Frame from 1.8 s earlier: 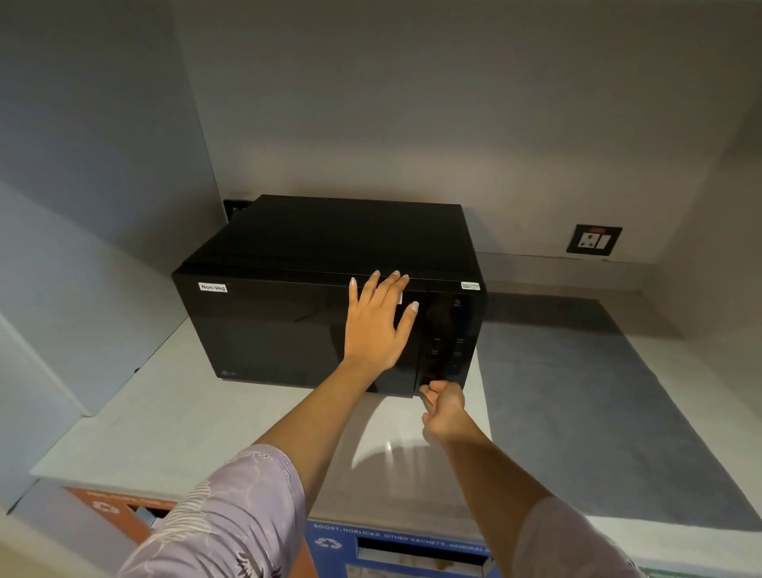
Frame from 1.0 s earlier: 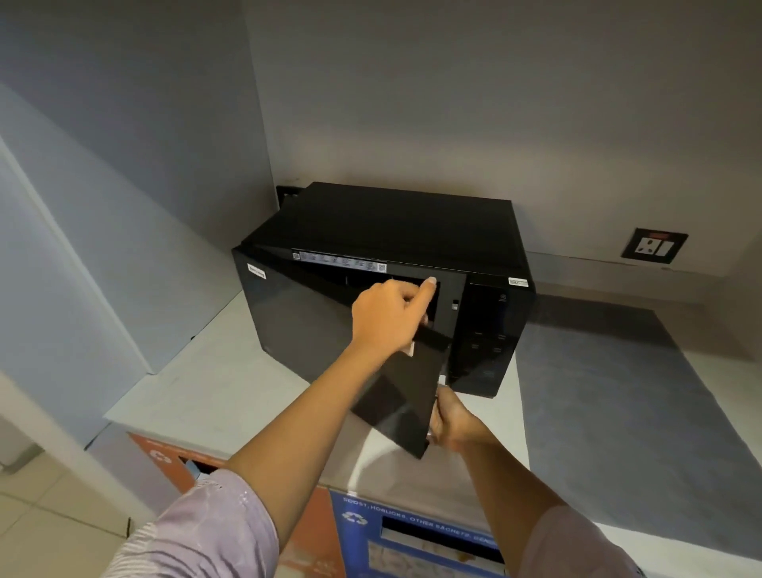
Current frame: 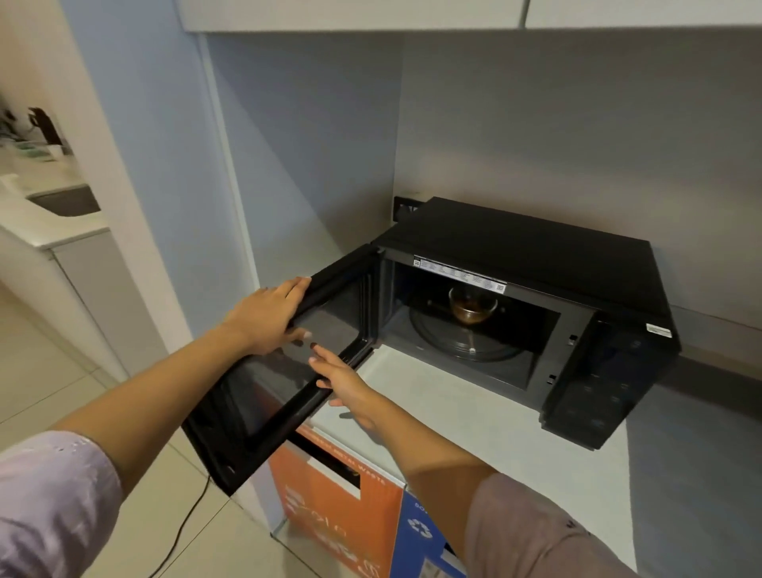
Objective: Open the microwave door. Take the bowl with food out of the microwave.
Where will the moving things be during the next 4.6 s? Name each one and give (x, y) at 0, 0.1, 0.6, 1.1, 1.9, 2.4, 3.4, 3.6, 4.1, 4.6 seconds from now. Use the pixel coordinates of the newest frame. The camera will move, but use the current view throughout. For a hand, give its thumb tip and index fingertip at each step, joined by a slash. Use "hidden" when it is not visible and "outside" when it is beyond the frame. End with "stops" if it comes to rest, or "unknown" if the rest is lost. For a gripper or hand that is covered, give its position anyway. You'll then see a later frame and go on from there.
glass bowl of orange food: (473, 305) (473, 305) (473, 305) (473, 305) (473, 305) (472, 306) (460, 356) (476, 389) (565, 459) (709, 487)
left hand: (317, 333)/(309, 273) (324, 330)/(315, 273) (318, 327)/(327, 276) (396, 337)/(391, 312) (453, 304)/(441, 298) (462, 298)/(457, 294) (447, 365)/(447, 351) (466, 389)/(461, 372) (538, 467)/(541, 446) (700, 489)/(679, 467)
right hand: (311, 359)/(314, 348) (306, 355)/(312, 343) (312, 360)/(310, 349) (403, 356)/(408, 341) (493, 318)/(495, 313) (491, 310)/(488, 310) (482, 361)/(481, 362) (497, 400)/(497, 398) (595, 486)/(592, 485) (743, 521)/(740, 525)

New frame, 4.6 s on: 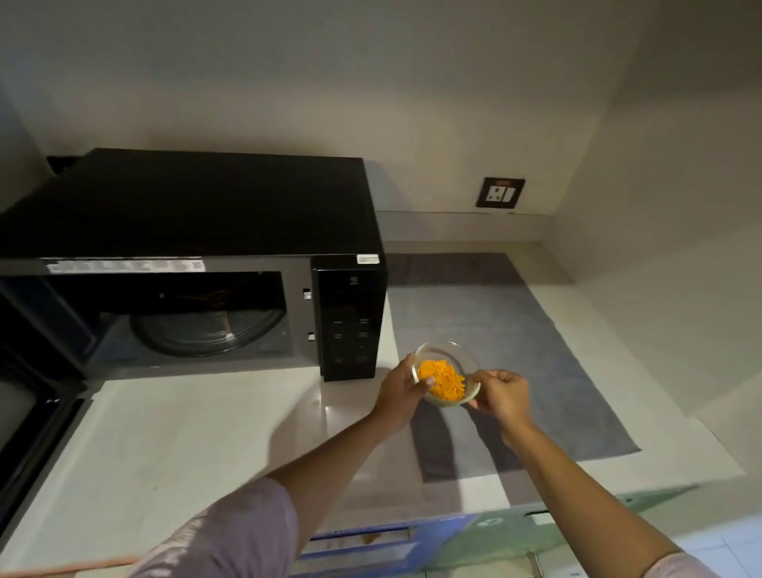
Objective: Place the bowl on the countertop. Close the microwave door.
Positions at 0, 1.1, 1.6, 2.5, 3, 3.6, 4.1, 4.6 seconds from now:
black microwave door: (18, 423) (18, 423) (18, 423) (18, 423) outside (52, 470) (124, 376) (134, 354)
glass bowl of orange food: (445, 374) (488, 334) stops
left hand: (441, 379)/(428, 362) (479, 336)/(456, 317) (495, 278)/(481, 244) (93, 256)/(50, 213) outside (93, 323)/outside (185, 261)/(159, 225) (212, 286)/(195, 228)
right hand: (472, 383)/(471, 388) (506, 352)/(500, 344) (509, 261)/(504, 248) (144, 253)/(144, 205) (154, 290)/(156, 234) (155, 281)/(164, 238) (194, 272)/(207, 243) (207, 299)/(204, 232)

